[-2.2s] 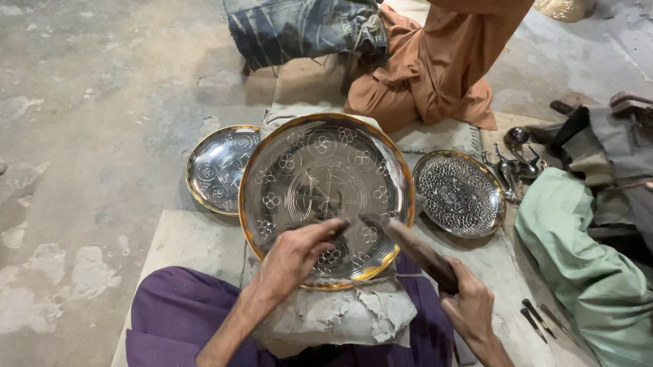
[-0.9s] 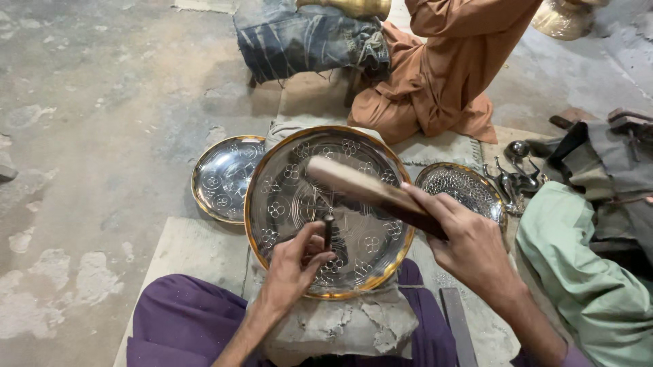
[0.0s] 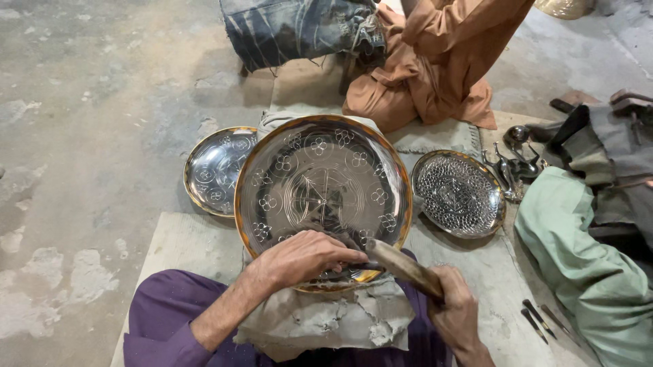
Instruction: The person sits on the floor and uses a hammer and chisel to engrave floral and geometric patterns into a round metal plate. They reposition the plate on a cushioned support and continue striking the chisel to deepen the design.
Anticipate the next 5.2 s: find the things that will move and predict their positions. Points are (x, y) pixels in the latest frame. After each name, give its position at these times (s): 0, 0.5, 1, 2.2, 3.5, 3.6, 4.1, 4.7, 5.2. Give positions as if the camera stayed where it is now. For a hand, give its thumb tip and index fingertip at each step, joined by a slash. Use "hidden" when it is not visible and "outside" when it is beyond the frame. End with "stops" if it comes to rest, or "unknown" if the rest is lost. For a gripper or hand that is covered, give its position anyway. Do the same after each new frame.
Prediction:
flat wooden mallet stick: (406, 270) (407, 252) (369, 192) (393, 201) (426, 281) (437, 276) (418, 268) (465, 222) (381, 204)
small dark metal chisel: (362, 266) (346, 244) (311, 237) (332, 235) (360, 254) (358, 248) (366, 259) (350, 243) (312, 239)
left hand: (341, 270)/(367, 254) (335, 261)/(349, 232) (322, 252)/(308, 225) (332, 259)/(330, 223) (341, 273)/(365, 251) (343, 267)/(364, 238) (343, 273)/(370, 250) (335, 264)/(348, 231) (326, 255)/(309, 225)
right hand: (430, 288)/(432, 271) (443, 292)/(435, 258) (422, 222)/(408, 178) (436, 242)/(423, 198) (439, 303)/(444, 280) (440, 301)/(450, 276) (440, 291)/(443, 272) (431, 270)/(435, 244) (429, 231)/(417, 192)

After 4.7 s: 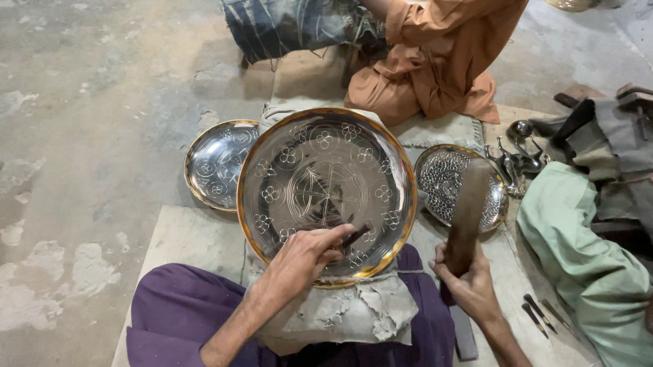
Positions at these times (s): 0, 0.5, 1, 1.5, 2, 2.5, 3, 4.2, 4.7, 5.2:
flat wooden mallet stick: (467, 217) (383, 198) (371, 185) (379, 191) (407, 237) (413, 263) (417, 285) (477, 267) (445, 277) (441, 244)
small dark metal chisel: (352, 238) (313, 233) (314, 234) (334, 228) (351, 239) (366, 254) (364, 271) (361, 241) (368, 262) (360, 248)
left hand: (337, 259)/(350, 225) (328, 249)/(311, 220) (330, 250)/(312, 223) (337, 252)/(331, 217) (340, 257)/(351, 228) (345, 268)/(367, 244) (339, 272)/(369, 261) (345, 259)/(366, 233) (344, 265)/(371, 251) (344, 261)/(364, 240)
right hand: (433, 264)/(437, 239) (432, 226)/(420, 187) (409, 197)/(375, 157) (427, 223)/(408, 175) (446, 271)/(441, 227) (433, 295)/(439, 269) (435, 301)/(439, 289) (425, 303)/(433, 297) (425, 301)/(440, 282) (428, 287)/(438, 263)

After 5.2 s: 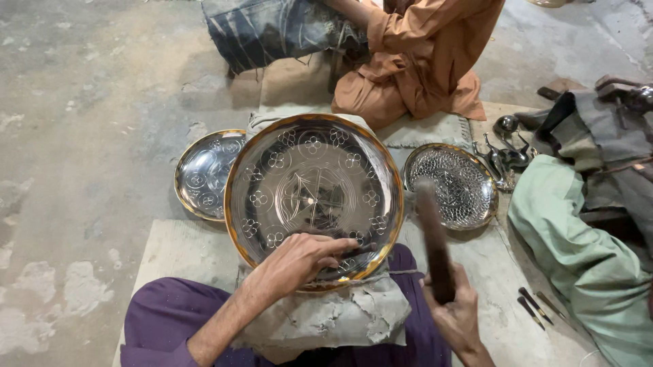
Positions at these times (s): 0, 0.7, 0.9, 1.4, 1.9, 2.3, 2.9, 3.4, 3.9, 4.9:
flat wooden mallet stick: (435, 243) (375, 218) (367, 209) (334, 159) (326, 187) (362, 169) (372, 221) (402, 255) (405, 270) (428, 256)
small dark metal chisel: (353, 251) (335, 232) (332, 231) (307, 238) (318, 238) (323, 235) (336, 241) (354, 253) (357, 265) (356, 242)
left hand: (338, 265)/(357, 242) (328, 256)/(332, 226) (324, 256)/(322, 226) (322, 252)/(304, 227) (326, 255)/(318, 228) (326, 258)/(317, 226) (330, 257)/(336, 226) (332, 272)/(357, 241) (336, 278)/(359, 258) (344, 263)/(365, 239)
right hand: (424, 286)/(433, 261) (426, 257)/(407, 210) (411, 248)/(400, 199) (392, 211)/(368, 158) (389, 212)/(358, 168) (419, 219)/(396, 166) (433, 248)/(420, 205) (435, 292)/(437, 260) (429, 307)/(432, 277) (436, 293)/(444, 265)

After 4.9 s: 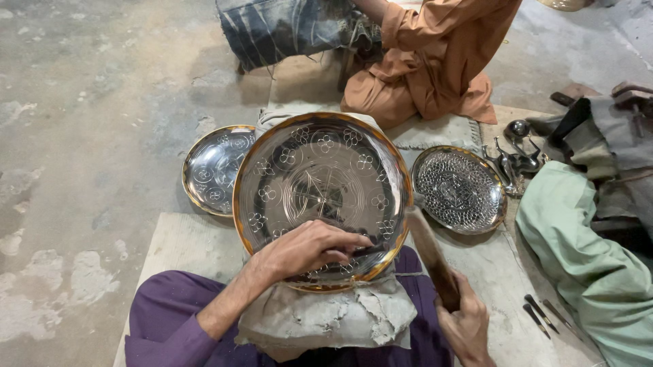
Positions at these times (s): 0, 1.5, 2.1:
flat wooden mallet stick: (434, 259) (436, 181) (356, 189)
small dark metal chisel: (362, 243) (343, 229) (317, 235)
left hand: (349, 263)/(371, 239) (333, 251)/(338, 221) (327, 247)/(314, 221)
right hand: (440, 296)/(449, 268) (430, 236)/(436, 193) (414, 218)/(389, 169)

